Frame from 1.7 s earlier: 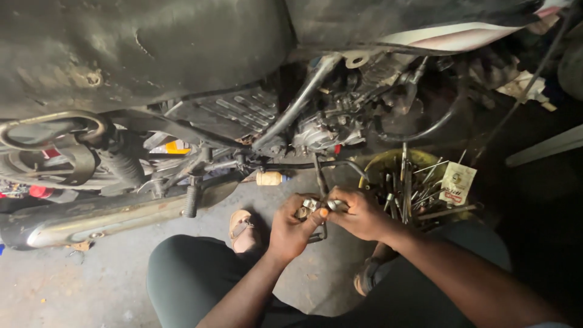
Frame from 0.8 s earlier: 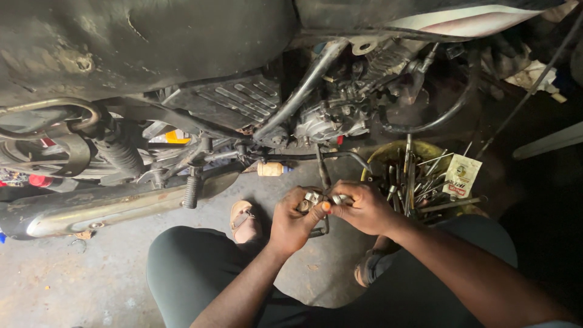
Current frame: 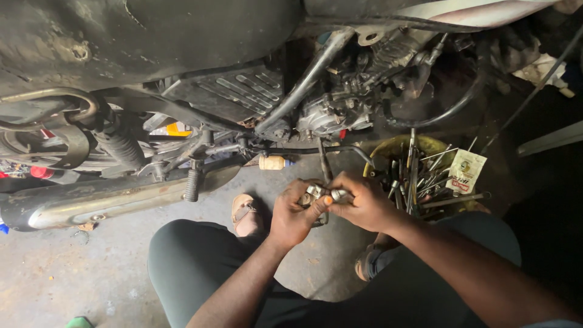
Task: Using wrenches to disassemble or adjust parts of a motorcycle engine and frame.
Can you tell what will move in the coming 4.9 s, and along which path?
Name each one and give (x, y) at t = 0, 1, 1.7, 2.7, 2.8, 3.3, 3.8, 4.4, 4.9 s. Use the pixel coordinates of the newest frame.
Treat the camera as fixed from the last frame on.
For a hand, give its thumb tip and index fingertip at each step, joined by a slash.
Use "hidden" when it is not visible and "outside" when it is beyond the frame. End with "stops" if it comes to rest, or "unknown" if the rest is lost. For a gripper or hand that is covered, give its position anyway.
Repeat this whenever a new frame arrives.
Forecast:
metal kick-start lever: (319, 206) (321, 207) (319, 207) (327, 214) (328, 214) (325, 219) (325, 217) (324, 206) (327, 207)
double-ended ring wrench: (342, 196) (345, 202) (348, 196) (342, 193) (341, 196) (368, 160) (355, 161) (375, 155) (391, 164)
left hand: (331, 201)/(323, 197) (333, 203)/(324, 191) (332, 203)/(322, 191) (312, 182)/(317, 191) (314, 183)/(318, 192) (320, 187)/(321, 198) (317, 186)/(321, 197) (333, 200)/(331, 198) (343, 204)/(337, 203)
right hand: (327, 206)/(328, 195) (329, 205)/(329, 196) (332, 204)/(330, 197) (334, 200)/(343, 196) (333, 204)/(338, 194) (335, 204)/(333, 191) (332, 199)/(343, 167) (372, 159)/(359, 158) (378, 170)/(369, 169)

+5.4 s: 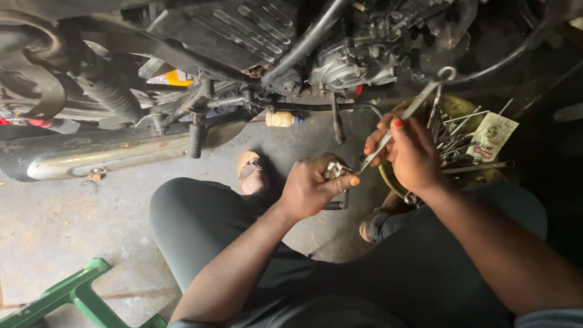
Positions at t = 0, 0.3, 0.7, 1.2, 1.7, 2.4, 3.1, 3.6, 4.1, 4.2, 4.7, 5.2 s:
metal kick-start lever: (341, 185) (336, 178) (336, 179) (338, 179) (335, 172) (336, 169) (319, 173) (307, 155) (320, 173) (320, 163) (328, 176) (325, 175)
double-ended ring wrench: (399, 123) (391, 125) (390, 127) (394, 127) (403, 126) (404, 125) (374, 187) (339, 221) (351, 152) (351, 154) (349, 160) (333, 150)
left hand: (355, 180)/(341, 173) (355, 188)/(343, 175) (355, 191)/(343, 174) (359, 191)/(345, 176) (357, 177)/(342, 165) (354, 171)/(340, 164) (325, 146)/(313, 156) (321, 145)/(311, 152) (340, 160)/(327, 156) (341, 165)/(325, 162) (350, 175)/(334, 165) (342, 167)/(330, 159)
right hand: (402, 123)/(386, 126) (389, 120)/(374, 126) (384, 122)/(369, 127) (386, 125)/(372, 128) (394, 122)/(383, 124) (395, 121)/(385, 122) (361, 171)/(355, 166) (321, 219)/(322, 208) (341, 163)/(334, 159) (339, 170)/(333, 165) (338, 175)/(337, 159) (329, 175)/(332, 158)

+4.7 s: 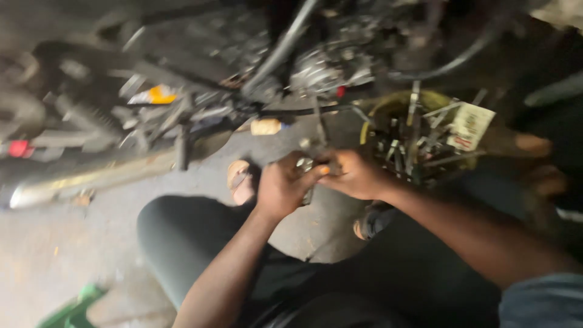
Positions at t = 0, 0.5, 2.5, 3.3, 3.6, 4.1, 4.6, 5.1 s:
metal kick-start lever: (307, 179) (304, 179) (342, 156) (320, 177) (312, 189) stops
double-ended ring wrench: (328, 162) (311, 154) hidden (351, 175) (345, 166) (350, 168) (348, 174) (347, 175)
left hand: (327, 176)/(312, 168) (319, 169)/(308, 162) (352, 171)/(354, 156) (334, 191)/(321, 177) (329, 199)/(315, 179) stops
right hand: (319, 177)/(316, 162) (310, 178)/(311, 162) (381, 130)/(378, 128) (350, 182)/(354, 182) (333, 194)/(331, 182) (334, 194)/(336, 183) (331, 196)/(332, 183) (332, 197)/(331, 188)

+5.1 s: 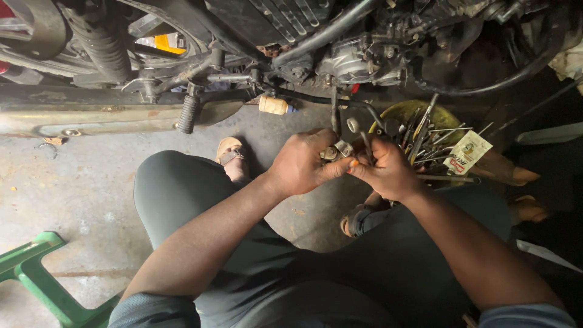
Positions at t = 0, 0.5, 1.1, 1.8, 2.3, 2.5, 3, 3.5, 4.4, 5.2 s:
metal kick-start lever: (337, 151) (336, 154) (336, 155) (333, 151) (334, 149) (334, 148) (336, 148) (334, 150) (335, 151) (330, 165)
double-ended ring wrench: (368, 149) (367, 151) (366, 153) (357, 146) (359, 147) (365, 152) (367, 150) (368, 155) (368, 155) (378, 159)
right hand: (349, 166)/(349, 158) (347, 169)/(350, 155) (348, 170)/(348, 159) (341, 165)/(338, 146) (341, 163)/(342, 147) (347, 164)/(341, 152) (347, 166)/(346, 151) (347, 166)/(349, 163) (349, 167)/(347, 159) (351, 168)/(350, 156)

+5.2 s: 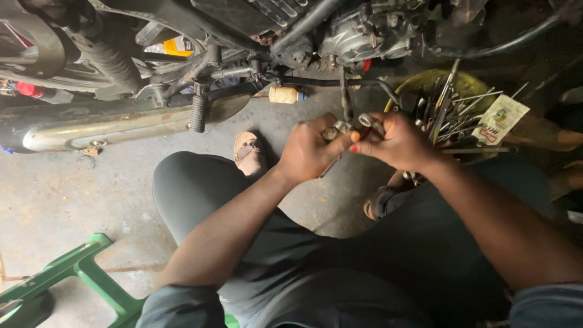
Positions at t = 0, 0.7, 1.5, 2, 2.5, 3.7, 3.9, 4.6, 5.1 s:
metal kick-start lever: (334, 146) (334, 176) (395, 170) stops
double-ended ring wrench: (383, 135) (384, 172) (387, 144) (412, 142) stops
green-handled screwdriver: hidden (460, 139) (460, 139) (460, 139) (460, 139) (466, 124) (468, 120) (520, 97) (520, 97)
large steel ring spanner: hidden (483, 127) (483, 127) (483, 127) (483, 127) (482, 126) (482, 125) (526, 116) (553, 116)
left hand: (356, 137)/(337, 134) (331, 139)/(332, 146) (374, 88)/(351, 85) (342, 103)/(332, 77) (374, 130)/(380, 99) (359, 129)/(360, 100) (356, 132)/(358, 102) (357, 126)/(359, 97) (346, 117)/(351, 87)
right hand: (356, 147)/(355, 135) (351, 164)/(362, 154) (371, 134)/(374, 135) (473, 110)/(476, 113) (420, 107)/(432, 104) (450, 140)/(504, 135) (448, 91)/(498, 88) (443, 88)/(477, 93) (444, 105)/(470, 98)

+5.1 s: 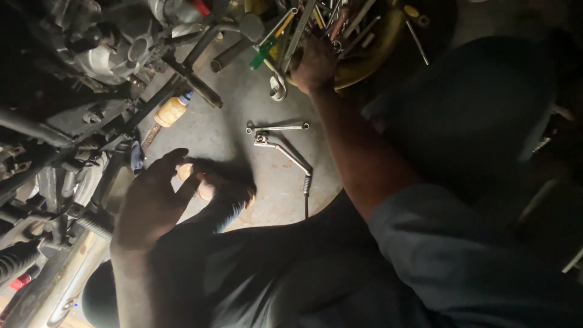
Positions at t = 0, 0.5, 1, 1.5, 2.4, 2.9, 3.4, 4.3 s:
large steel ring spanner: (293, 46) (293, 46) (293, 46) (293, 46) (293, 46) (293, 46) (282, 70) (299, 67)
left hand: (198, 175)/(182, 151) (139, 212)/(117, 189) (152, 202)/(141, 180) (157, 203)/(147, 179) (161, 206)/(151, 184) (161, 204)/(154, 183) (157, 203)/(151, 182) (160, 209)/(151, 186)
right hand: (294, 58)/(302, 36) (304, 55)/(322, 20) (313, 86)/(316, 40) unknown

